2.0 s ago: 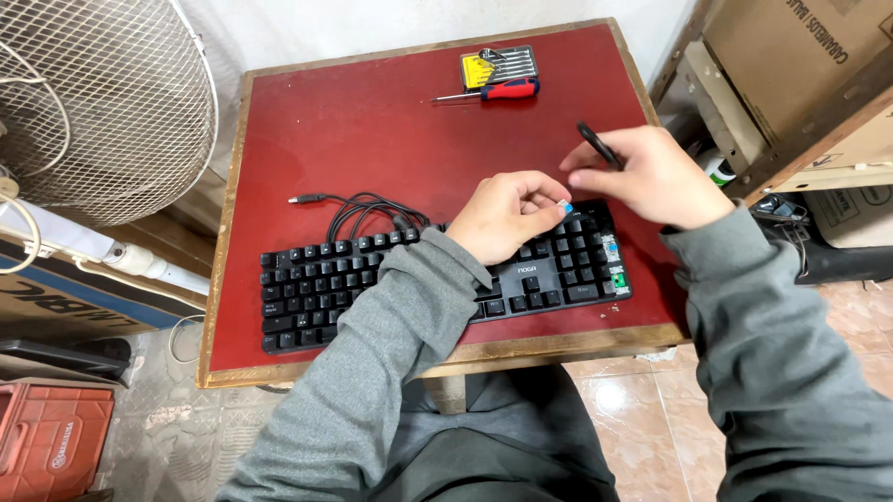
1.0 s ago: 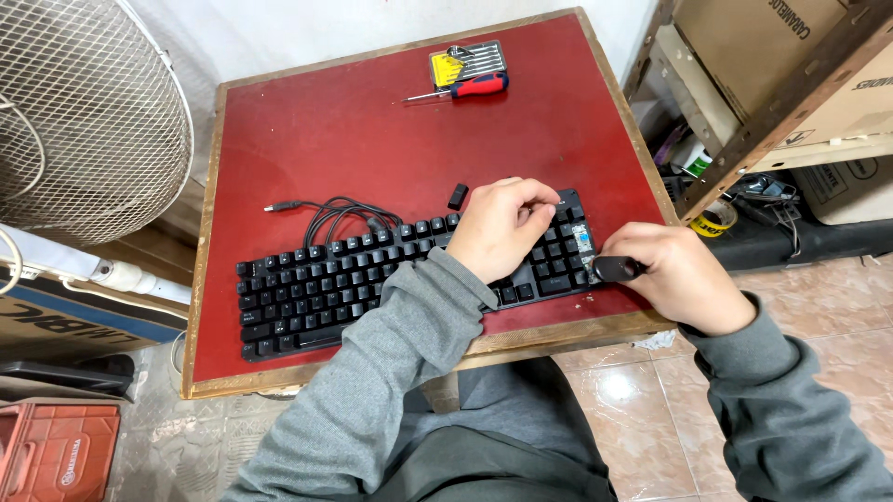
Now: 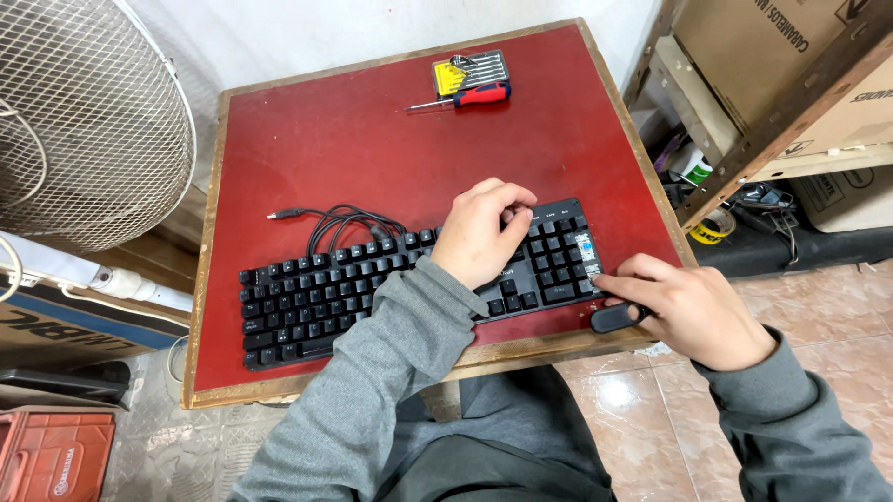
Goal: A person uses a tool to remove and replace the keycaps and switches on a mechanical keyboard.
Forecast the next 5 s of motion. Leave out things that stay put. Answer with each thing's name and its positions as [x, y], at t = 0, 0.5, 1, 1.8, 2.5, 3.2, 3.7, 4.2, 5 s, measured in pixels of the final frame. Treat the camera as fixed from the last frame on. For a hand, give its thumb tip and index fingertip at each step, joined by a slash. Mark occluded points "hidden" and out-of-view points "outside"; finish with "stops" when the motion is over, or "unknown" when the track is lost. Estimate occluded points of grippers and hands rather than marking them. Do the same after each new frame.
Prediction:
black keycap puller tool: [617, 317] [620, 307] [579, 222] [569, 219] [641, 292] [624, 301] [622, 292] [622, 289] [604, 292]
long black keycap: [464, 203] [466, 202] [468, 202] [531, 237] [602, 277] [599, 283] [596, 275] stops
left hand: [524, 213]/[535, 207] [457, 194]/[476, 184] [467, 203]/[452, 200] [555, 212]/[547, 201] [573, 222]/[575, 221] [561, 218]/[559, 211] [558, 222]/[550, 219] stops
right hand: [636, 304]/[599, 279] [638, 297]/[599, 284] [589, 218]/[563, 216] [547, 228]/[546, 186] [607, 295]/[602, 265] [622, 301]/[598, 272] [618, 298]/[598, 267] stops

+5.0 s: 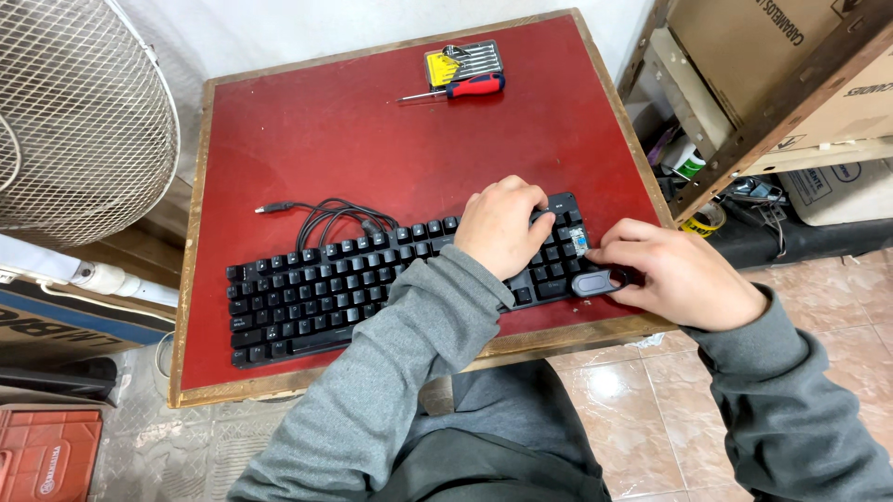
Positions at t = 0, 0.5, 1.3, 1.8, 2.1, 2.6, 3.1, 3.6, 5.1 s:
black keycap puller tool: [596, 283] [641, 271] [628, 219] [525, 162] [500, 170] [586, 159] [575, 212] [583, 208] [605, 198]
long black keycap: [510, 191] [510, 191] [510, 191] [510, 191] [511, 188] [582, 179] [584, 236] stops
left hand: [550, 215]/[544, 209] [550, 216]/[544, 209] [528, 242]/[518, 222] [511, 259]/[486, 212] [510, 260]/[487, 214] stops
right hand: [607, 288]/[591, 262] [631, 267]/[603, 261] [612, 221]/[597, 210] [516, 183]/[520, 173] [508, 193]/[507, 179] [582, 184]/[583, 175] [582, 235]/[587, 220] [576, 235]/[588, 227] [588, 214]/[589, 228]

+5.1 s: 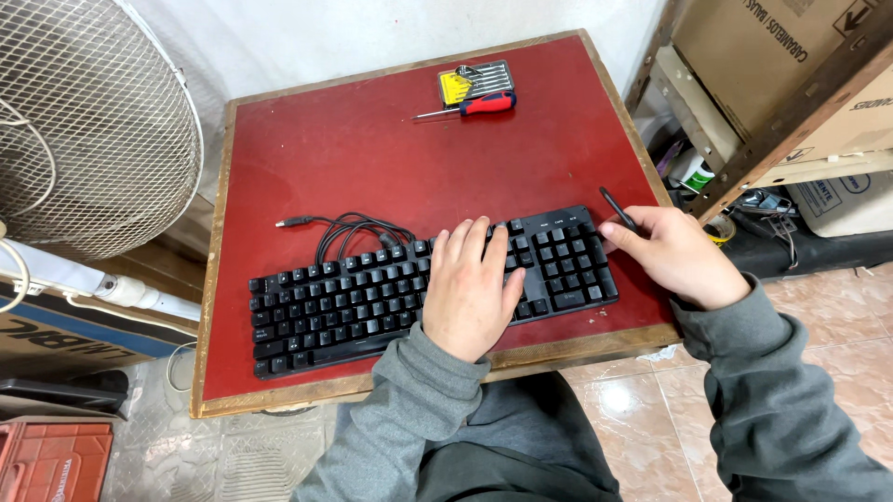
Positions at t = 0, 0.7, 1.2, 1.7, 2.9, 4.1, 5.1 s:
black keycap puller tool: [618, 211] [617, 212] [617, 214] [618, 215] [618, 217] [619, 206] [646, 244]
left hand: [518, 271]/[502, 228] [521, 270]/[504, 228] [520, 271]/[504, 232] [521, 269]/[503, 226] [487, 227]/[485, 237] [494, 233]/[492, 246] [493, 236]/[490, 233]
right hand: [601, 226]/[602, 240] [599, 242]/[595, 245] [593, 248]/[594, 244] [596, 244]/[597, 240] [597, 247]/[597, 242] [596, 239]/[599, 237] [618, 238]/[605, 228]

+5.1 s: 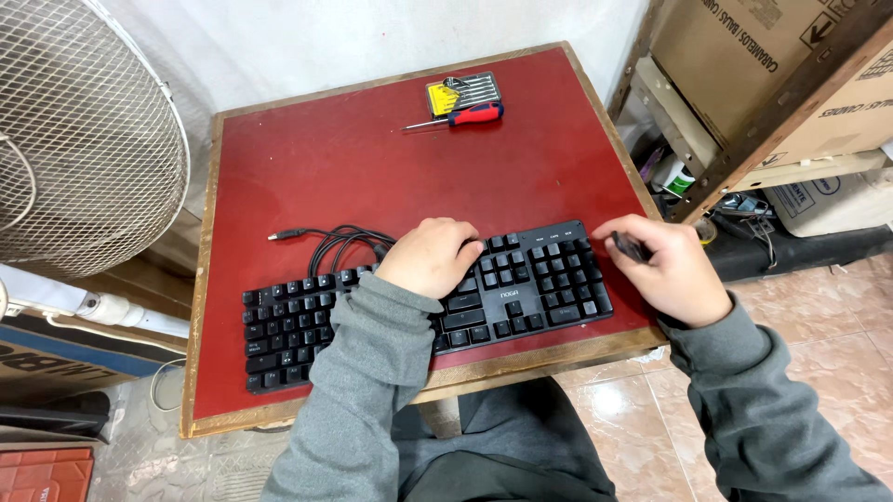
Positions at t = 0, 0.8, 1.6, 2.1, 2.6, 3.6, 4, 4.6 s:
black keycap puller tool: [629, 247] [604, 255] [559, 276] [573, 273] [620, 256] [569, 268] stops
left hand: [481, 243]/[478, 240] [419, 333]/[429, 314] [325, 336]/[322, 326] stops
right hand: [603, 241]/[590, 232] [591, 257]/[582, 244] [587, 275]/[544, 254] [606, 283]/[552, 246] [628, 268]/[591, 226] [608, 280]/[548, 234] stops

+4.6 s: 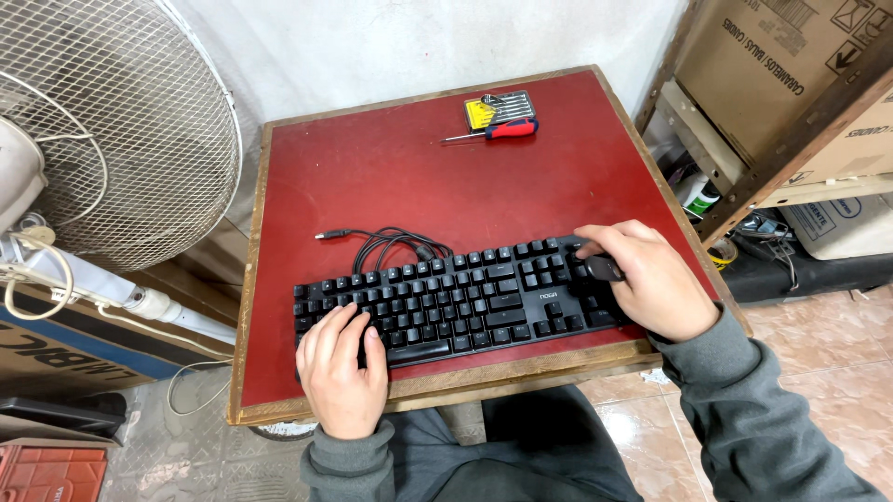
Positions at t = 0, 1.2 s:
black keycap puller tool: [603, 266] [617, 233]
right hand: [635, 281]/[578, 233] [599, 246]/[618, 225]

